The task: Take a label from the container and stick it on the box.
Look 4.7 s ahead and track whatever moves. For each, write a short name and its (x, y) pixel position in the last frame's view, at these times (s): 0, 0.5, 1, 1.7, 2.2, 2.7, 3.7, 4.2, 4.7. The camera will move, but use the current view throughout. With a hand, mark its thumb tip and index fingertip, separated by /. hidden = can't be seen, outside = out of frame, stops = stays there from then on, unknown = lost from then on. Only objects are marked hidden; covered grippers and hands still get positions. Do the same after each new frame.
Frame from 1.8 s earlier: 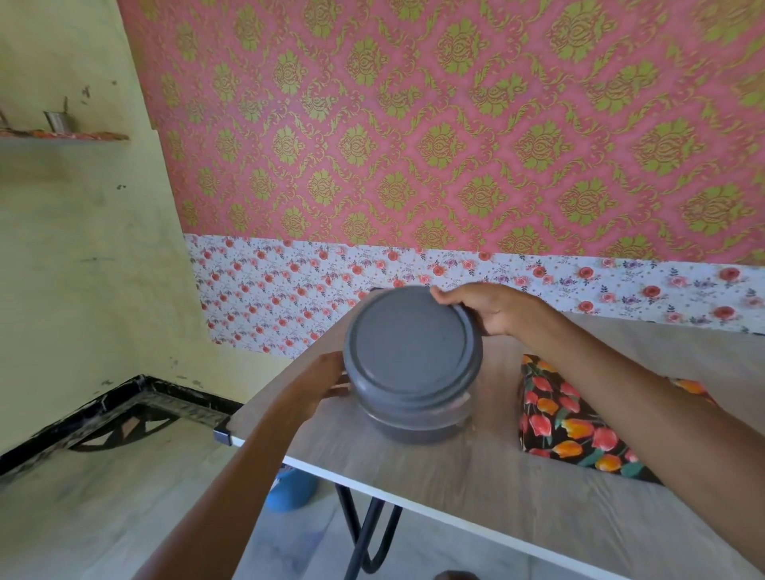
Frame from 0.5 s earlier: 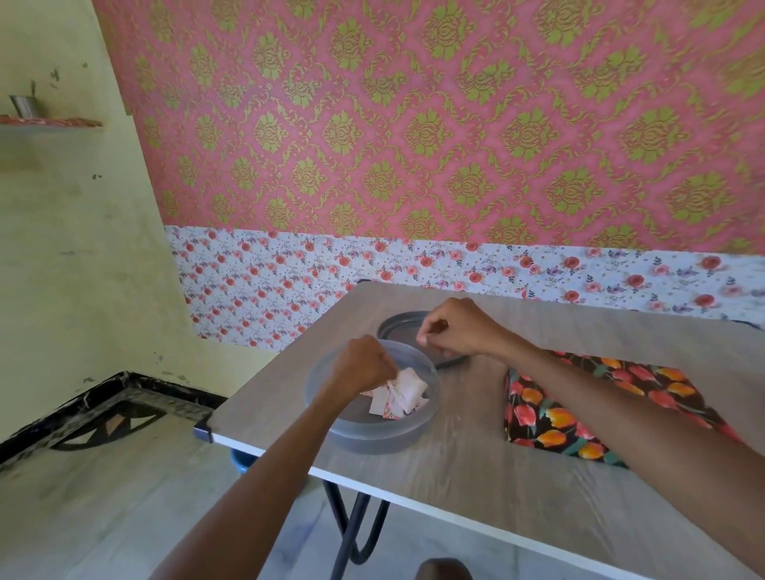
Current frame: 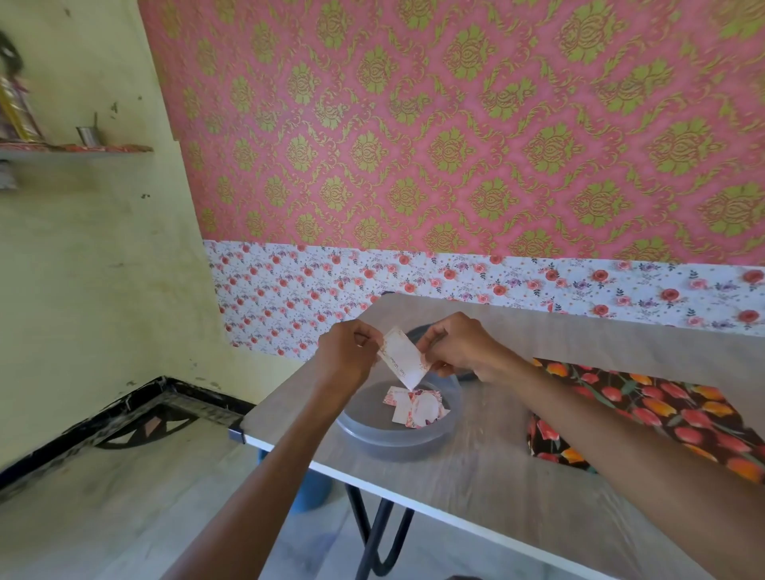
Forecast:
white sticker label: (403, 358) (410, 370) (406, 375) (473, 319) (571, 314) (581, 339) (629, 353) (628, 358) (631, 372)
white label backing paper: (403, 358) (371, 345) (368, 351) (432, 343) (523, 397) (554, 408) stops
left hand: (371, 339)/(380, 342) (380, 354)/(379, 345) (390, 360)/(373, 347) (403, 351)/(412, 350) (475, 377)/(485, 382) (522, 336)/(523, 340) (631, 356)/(627, 355) (608, 331)/(614, 356) (591, 359)/(592, 367)
right hand: (423, 358)/(421, 354) (401, 354)/(402, 349) (401, 354)/(399, 355) (503, 300)/(495, 311) (589, 311)/(581, 315) (600, 337)/(598, 355) (642, 346)/(657, 321) (658, 364)/(647, 356) (656, 367)/(664, 356)

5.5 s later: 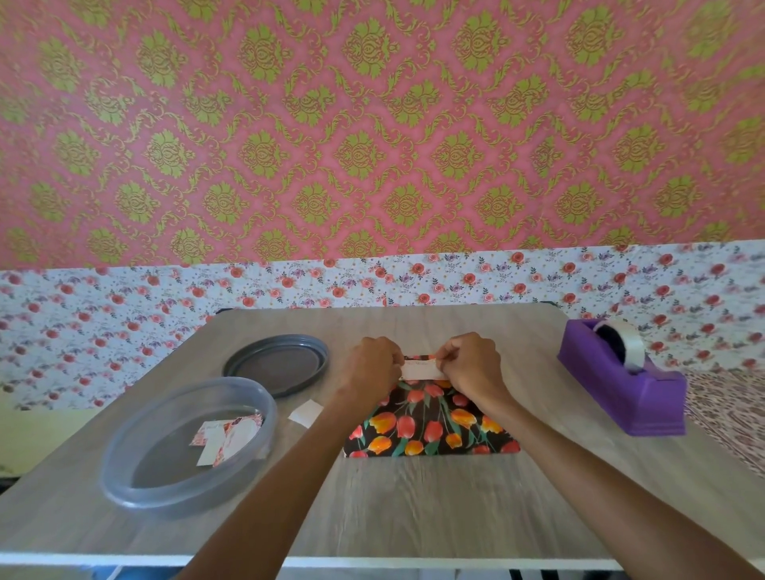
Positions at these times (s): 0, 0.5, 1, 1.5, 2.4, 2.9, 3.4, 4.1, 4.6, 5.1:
white sticker label: (422, 370) (413, 371) (415, 367) (416, 368) (416, 368) (416, 368) (416, 368) (416, 368) (420, 369) (410, 296)
tulip-patterned wrapped box: (429, 409) (429, 409) (429, 409) (429, 409) (429, 409) (429, 409) (429, 409) (429, 409) (427, 405) (416, 320)
left hand: (394, 356)/(398, 357) (386, 366)/(399, 356) (403, 385)/(399, 369) (405, 377)/(405, 380) (406, 381)/(416, 372) (405, 384)/(397, 358) (403, 376)/(396, 391) (404, 380)/(403, 368) (420, 411)/(374, 364) (395, 348)/(374, 306)
right hand: (442, 361)/(436, 361) (435, 368)/(428, 365) (426, 381)/(427, 358) (435, 378)/(432, 386) (428, 384)/(418, 377) (427, 385)/(428, 358) (434, 377)/(441, 389) (432, 377)/(432, 370) (451, 445)/(471, 371) (441, 348)/(457, 302)

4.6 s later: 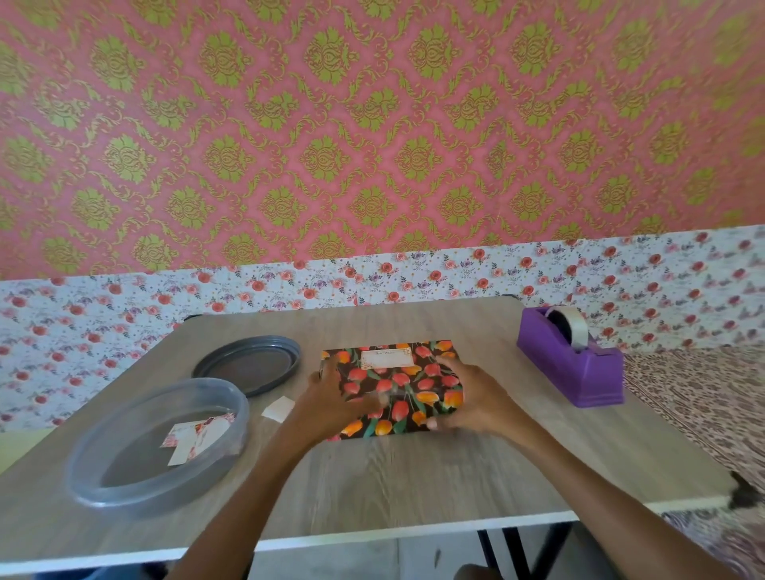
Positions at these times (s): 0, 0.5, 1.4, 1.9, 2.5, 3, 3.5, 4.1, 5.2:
round grey lid: (247, 366) (247, 366) (247, 366) (247, 366) (247, 366) (247, 366) (247, 366) (225, 338) (172, 401)
clear round plastic container: (159, 445) (159, 445) (159, 445) (159, 445) (159, 445) (159, 445) (201, 435) (203, 430) (201, 436)
white sticker label: (387, 358) (378, 292) (372, 290) stops
tulip-patterned wrapped box: (393, 389) (384, 315) (374, 307) stops
left hand: (387, 396)/(344, 356) (365, 341)/(344, 303) (357, 323)/(359, 289) (360, 325)/(363, 294) (358, 320)/(359, 287) (328, 321)/(332, 313) (189, 389)/(183, 363) (99, 413)/(116, 396) (95, 412)/(104, 395)
right hand: (418, 426)/(435, 358) (408, 339)/(422, 296) (378, 324)/(385, 282) (392, 325)/(385, 282) (395, 319)/(391, 293) (361, 321)/(363, 319) (268, 396)/(277, 388) (243, 313)/(235, 312) (200, 356)/(212, 369)

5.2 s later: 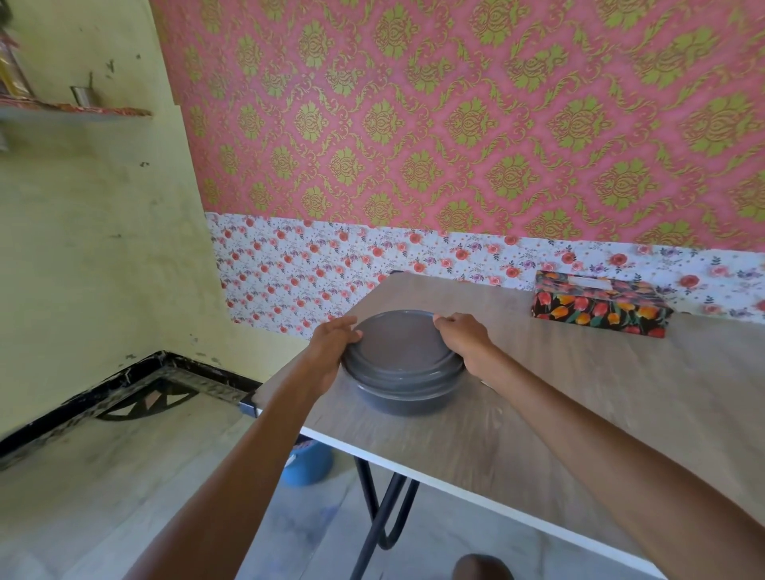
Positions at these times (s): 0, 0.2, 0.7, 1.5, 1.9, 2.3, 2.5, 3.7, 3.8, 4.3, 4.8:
round grey lid: (403, 344) (405, 344) (407, 345) (404, 347) (409, 341) (437, 301) (457, 275) (449, 270) stops
clear round plastic container: (404, 380) (406, 381) (408, 382) (404, 384) (409, 376) (435, 329) (453, 299) (446, 288) stops
left hand: (357, 336)/(360, 324) (360, 327)/(368, 320) (363, 320)/(365, 327) (359, 321)/(362, 329) (381, 327)/(359, 326) (384, 311)/(385, 311) (427, 328)/(417, 317) (466, 359)/(462, 354) (475, 369)/(472, 365) (494, 380)/(488, 375) (498, 381)/(487, 378)
right hand: (438, 312)/(440, 326) (444, 313)/(435, 316) (444, 318)/(432, 325) (442, 320)/(433, 330) (459, 321)/(461, 332) (474, 309)/(477, 315) (480, 293)/(483, 297) (500, 387)/(514, 377) (501, 386)/(518, 378) (504, 381)/(523, 381) (508, 389)/(529, 379)

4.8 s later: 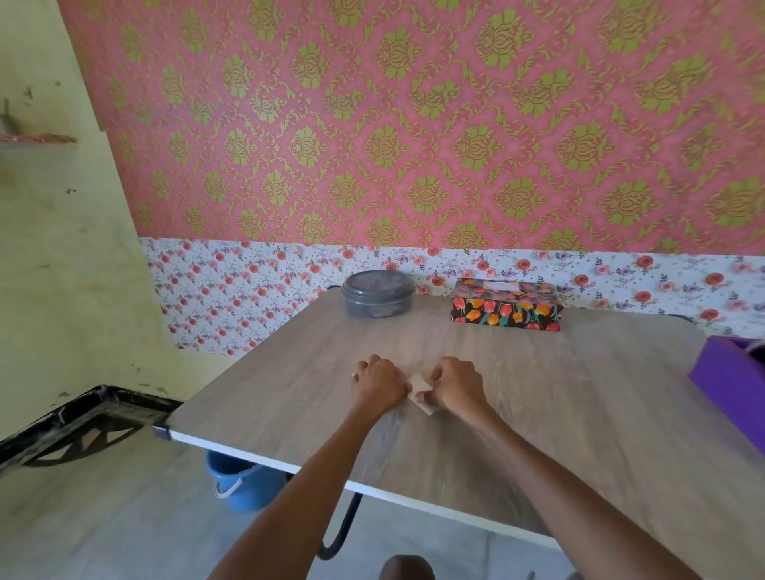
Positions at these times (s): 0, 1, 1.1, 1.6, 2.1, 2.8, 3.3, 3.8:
white label backing paper: (422, 393) (443, 238) (447, 209) (452, 86) (347, 61) (143, 88) (194, 249) (238, 410)
left hand: (407, 381)/(400, 380) (438, 259)/(439, 252) (441, 238)/(443, 232) (440, 152)/(443, 150) (358, 138)/(361, 129) (179, 151)/(184, 150) (189, 282)/(191, 274) (218, 401)/(222, 399)
right hand: (415, 388)/(435, 377) (453, 249)/(445, 249) (454, 238)/(451, 231) (460, 161)/(448, 136) (369, 136)/(366, 117) (189, 148)/(202, 149) (213, 282)/(212, 271) (250, 424)/(249, 425)

